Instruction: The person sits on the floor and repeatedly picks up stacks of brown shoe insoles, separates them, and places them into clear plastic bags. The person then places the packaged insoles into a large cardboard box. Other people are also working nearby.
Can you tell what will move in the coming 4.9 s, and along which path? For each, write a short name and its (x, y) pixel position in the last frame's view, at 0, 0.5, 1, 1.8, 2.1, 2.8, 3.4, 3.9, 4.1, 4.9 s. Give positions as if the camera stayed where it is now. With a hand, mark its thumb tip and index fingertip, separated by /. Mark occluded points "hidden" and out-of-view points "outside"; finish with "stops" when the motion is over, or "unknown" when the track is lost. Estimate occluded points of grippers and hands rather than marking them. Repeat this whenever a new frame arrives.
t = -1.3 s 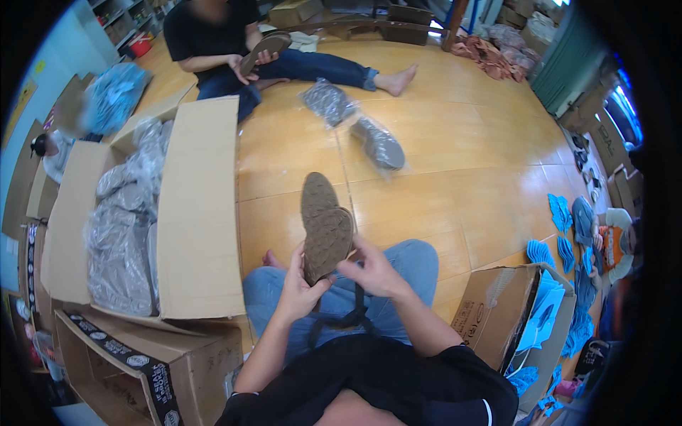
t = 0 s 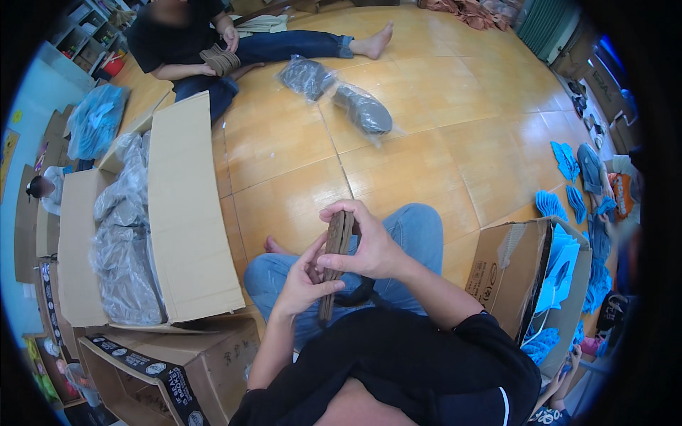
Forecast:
thin stack of brown insoles: (335, 259) (323, 237) (304, 230) (217, 223) (131, 388) hidden hidden hidden hidden hidden
thick stack of brown insoles: (363, 110) (363, 110) (363, 110) (363, 110) (363, 110) (363, 110) (356, 105) (364, 121) (364, 132) (342, 249)
clear plastic bag: (361, 110) (361, 110) (361, 110) (361, 110) (361, 110) (361, 110) (350, 100) (357, 114) (351, 125) (331, 293)
left hand: (341, 283)/(326, 232) (281, 235)/(295, 229) (320, 239)/(305, 222) (194, 287)/(187, 262) (134, 403)/(112, 375) (362, 260)/(351, 229) (256, 247)/(247, 243) (257, 246)/(250, 241) (262, 242)/(260, 235) (268, 238)/(324, 214)
right hand: (325, 261)/(329, 201) (347, 255)/(347, 230) (353, 245)/(340, 242) (334, 227)/(322, 211) (329, 242)/(320, 228) (380, 184)/(350, 193) (353, 113)/(363, 95) (380, 108)/(378, 105) (386, 117)/(378, 110) (332, 244)/(316, 240)

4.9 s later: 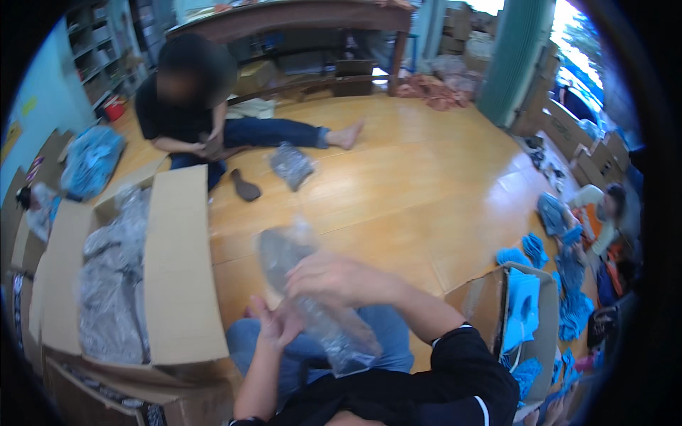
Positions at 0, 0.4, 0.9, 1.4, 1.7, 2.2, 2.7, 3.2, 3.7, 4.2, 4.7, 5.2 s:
thick stack of brown insoles: (318, 301) (284, 269) (265, 264) (277, 265) (279, 262) (322, 289) (355, 311) (374, 285) (406, 235) (405, 203) (306, 240) (278, 285)
clear plastic bag: (315, 298) (293, 269) (276, 264) (295, 266) (309, 260) (325, 274) (297, 282) (235, 304) stops
left hand: (254, 297)/(301, 283) (237, 277)/(257, 246) (229, 281)/(249, 252) (251, 283)/(267, 262) (271, 268)/(276, 248) (278, 254)/(285, 241) (243, 261)/(247, 260) (204, 278)/(207, 273) (193, 297)/(196, 292) (200, 348)/(196, 343) (296, 283)/(289, 244) (241, 287)/(280, 257)
right hand: (309, 297)/(297, 294) (346, 307)/(346, 292) (305, 298)/(310, 257) (293, 321)/(311, 247) (305, 311)/(301, 245) (326, 292)/(314, 300) (357, 292)/(339, 304) (399, 272)/(365, 279) (439, 225)/(388, 212) (448, 195)/(401, 171) (309, 272)/(325, 214) (303, 254)/(311, 174)

